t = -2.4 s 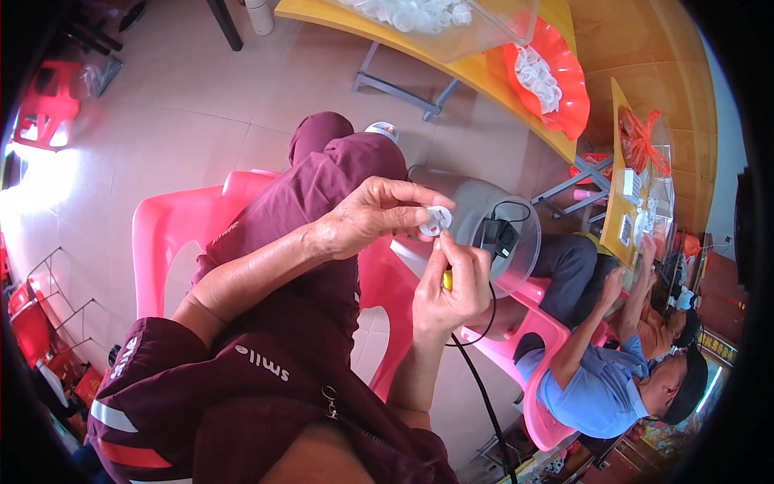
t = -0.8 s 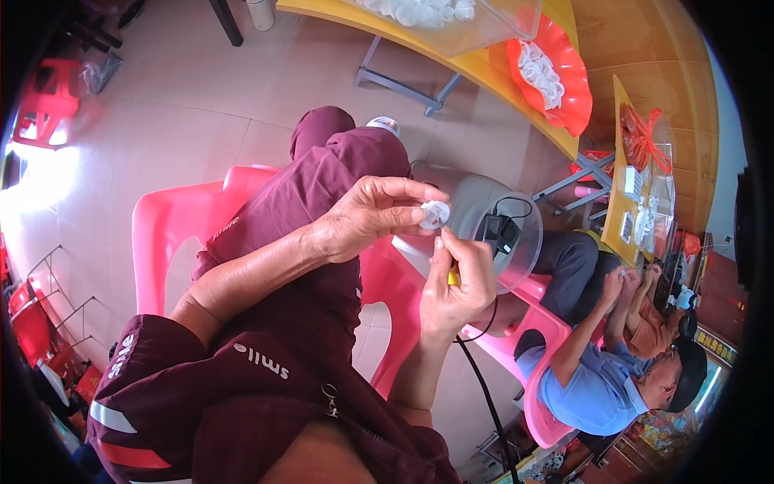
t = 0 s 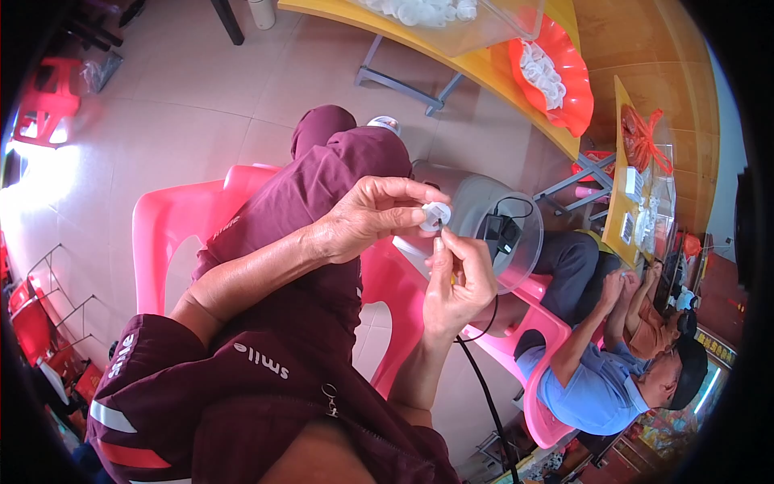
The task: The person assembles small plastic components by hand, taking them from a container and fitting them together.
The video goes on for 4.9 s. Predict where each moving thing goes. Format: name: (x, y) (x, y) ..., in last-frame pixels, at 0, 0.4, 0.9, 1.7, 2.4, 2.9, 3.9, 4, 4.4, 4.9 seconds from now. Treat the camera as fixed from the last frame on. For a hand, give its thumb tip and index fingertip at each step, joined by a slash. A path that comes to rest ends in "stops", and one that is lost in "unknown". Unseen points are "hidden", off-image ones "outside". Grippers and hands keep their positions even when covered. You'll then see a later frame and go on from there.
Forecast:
small round white plastic part: (435, 217) (434, 218) (431, 220) (426, 221) (427, 224) (426, 226) (421, 227) (419, 227) (412, 228) (411, 224)
yellow-handled trimming knife: (451, 266) (451, 266) (450, 267) (458, 273) (449, 274) (439, 263) (434, 261) (432, 261) (428, 276) (426, 272)
left hand: (422, 214)/(442, 197) (423, 219)/(443, 201) (425, 222)/(445, 206) (414, 216)/(435, 205) (414, 219)/(437, 206) (418, 239)/(439, 219) (415, 239)/(436, 220) (414, 240)/(435, 221) (408, 238)/(429, 223) (408, 235)/(428, 217)
right hand: (439, 240)/(445, 230) (438, 240)/(445, 230) (436, 240)/(440, 232) (449, 247)/(452, 234) (440, 249)/(443, 235) (434, 248)/(438, 241) (431, 245)/(431, 240) (429, 244)/(428, 241) (424, 241)/(422, 243) (423, 237)/(421, 240)

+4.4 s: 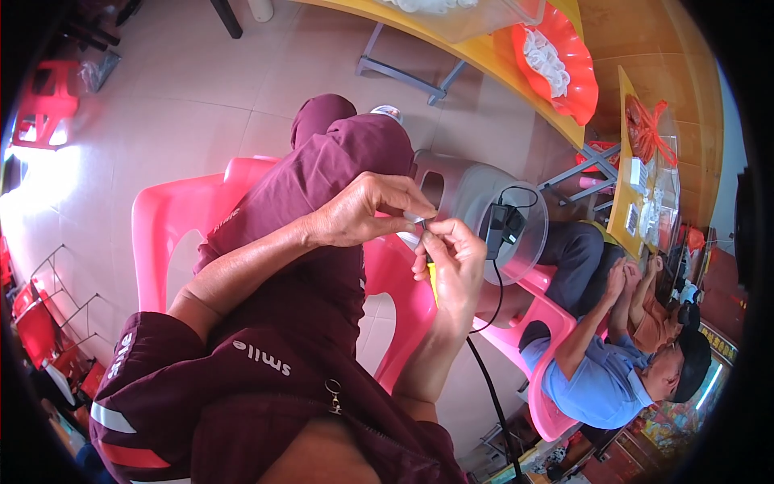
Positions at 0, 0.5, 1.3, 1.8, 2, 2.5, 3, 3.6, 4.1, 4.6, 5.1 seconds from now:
yellow-handled trimming knife: (432, 266) (430, 263) (453, 257) (458, 264) (453, 267) (445, 266) (434, 254) (448, 272) (445, 270) stops
left hand: (410, 227)/(433, 212) (410, 224)/(432, 206) (413, 215)/(433, 201) (408, 196)/(432, 189) (409, 197)/(433, 190) (414, 213)/(434, 202) (415, 220)/(432, 210) (414, 204)/(438, 204) (416, 216)/(435, 212) stops
right hand: (427, 231)/(425, 232) (427, 226)/(425, 230) (441, 234)/(445, 227) (445, 241)/(451, 227) (440, 243)/(447, 228) (440, 239)/(439, 228) (429, 243)/(427, 225) (436, 249)/(441, 236) (433, 252)/(435, 240) (435, 248)/(436, 237) (436, 244)/(437, 233)

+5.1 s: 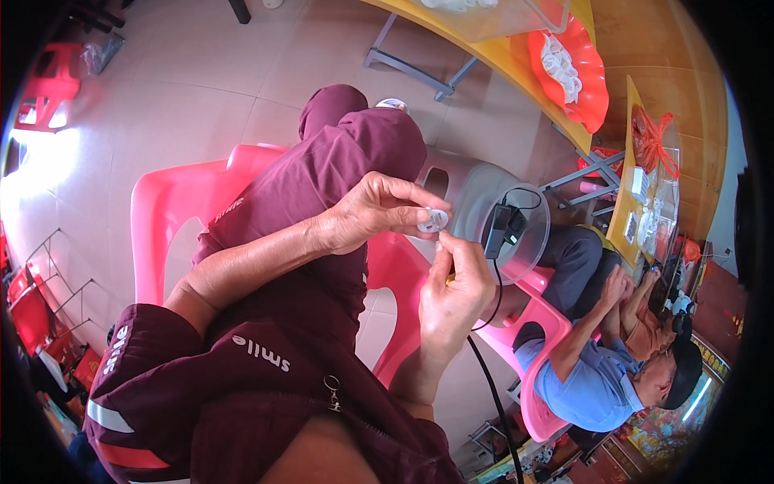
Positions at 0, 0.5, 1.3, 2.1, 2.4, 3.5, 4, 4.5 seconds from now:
left hand: (428, 213)/(445, 206) (424, 223)/(441, 214) (424, 220)/(440, 213) (424, 221)/(440, 214) (421, 226)/(435, 220) (421, 221)/(435, 216) (422, 219)/(437, 214) (424, 215)/(439, 209)
right hand: (444, 243)/(446, 232) (437, 241)/(436, 235) (437, 247)/(438, 238) (435, 250)/(436, 243) (431, 249)/(433, 243) (442, 251)/(445, 246) (433, 243)/(438, 242) (435, 240)/(441, 236)

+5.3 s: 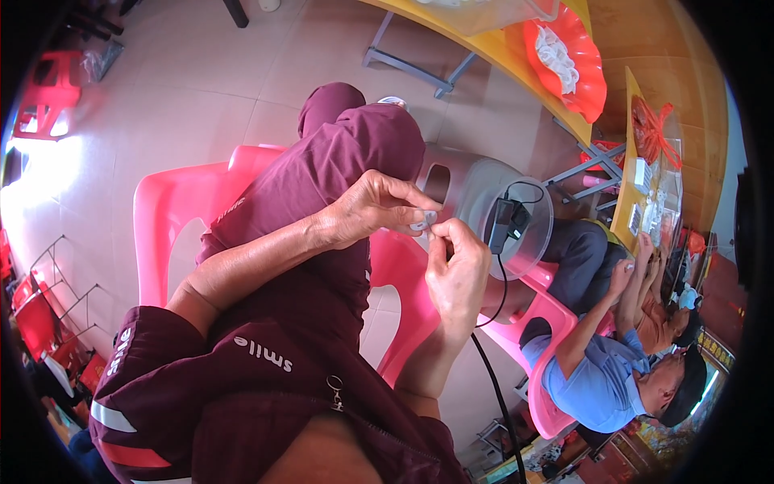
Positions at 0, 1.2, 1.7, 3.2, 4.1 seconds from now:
small round white plastic part: (424, 220) (434, 210) (458, 216) hidden hidden
yellow-handled trimming knife: (446, 254) hidden hidden (434, 217) (433, 218)
left hand: (422, 216)/(436, 210) (419, 188)/(449, 189) (446, 199)/(469, 196) outside outside
right hand: (436, 233)/(441, 236) (444, 202)/(445, 200) (440, 206)/(447, 199) (426, 204)/(428, 202) (429, 202)/(430, 202)

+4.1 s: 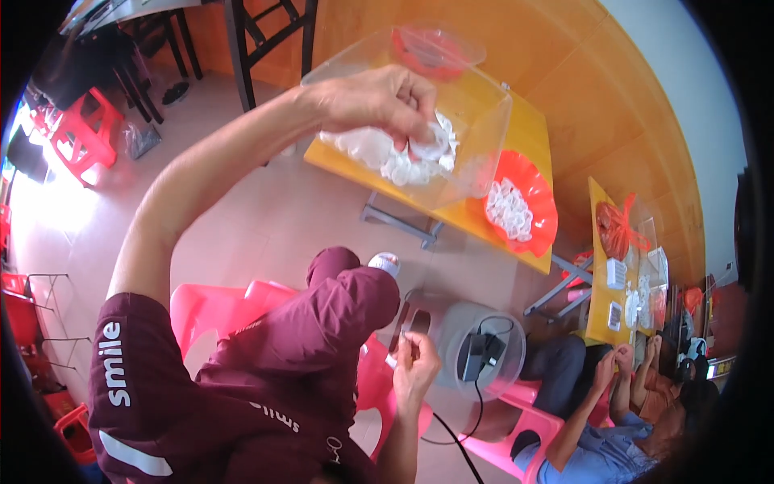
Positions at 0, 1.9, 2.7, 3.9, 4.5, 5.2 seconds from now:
small round white plastic part: (427, 143) (409, 334) (411, 333) hidden (408, 332) (410, 331)
yellow-handled trimming knife: (409, 351) (420, 367) stops
left hand: (428, 145)/(416, 137) (401, 329)/(419, 323) (401, 332)/(419, 322) unknown

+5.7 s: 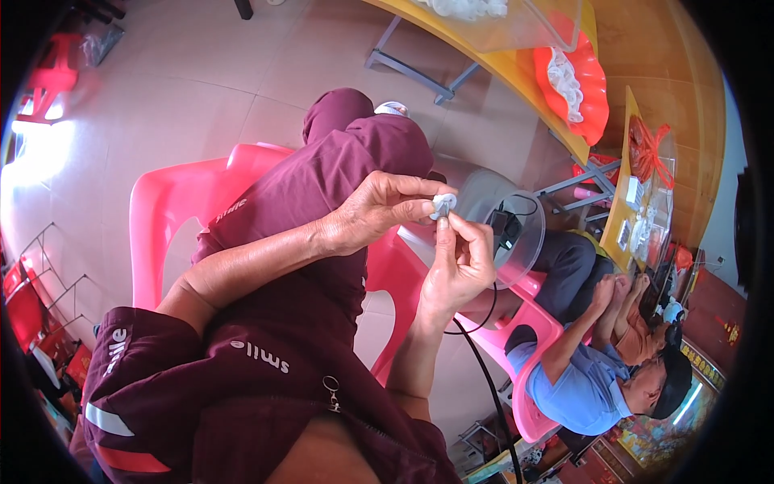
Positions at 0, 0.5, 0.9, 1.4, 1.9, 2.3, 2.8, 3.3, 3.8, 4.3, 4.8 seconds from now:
small round white plastic part: (443, 206) (440, 204) (438, 207) (441, 209) (443, 213) (443, 208) (441, 201) (427, 194) (429, 196) (433, 197) (432, 188)
yellow-handled trimming knife: (453, 248) (447, 250) (450, 264) (445, 262) (450, 266) (446, 258) (441, 253) (431, 243) (437, 246) (435, 247) (435, 236)
left hand: (433, 208)/(453, 191) (432, 207)/(451, 191) (430, 212)/(448, 196) (431, 205)/(449, 197) (426, 204)/(451, 192) (428, 202)/(452, 189) (428, 203)/(450, 187) (419, 201)/(436, 185) (416, 198)/(435, 181) stops
right hand: (444, 219)/(450, 213) (438, 219)/(445, 210) (441, 223)/(440, 218) (442, 236)/(447, 223) (445, 233)/(453, 216) (445, 228)/(450, 210) (442, 222)/(449, 201) (431, 220)/(438, 197) (434, 215)/(440, 200) (430, 216)/(439, 196) (429, 208)/(434, 192)

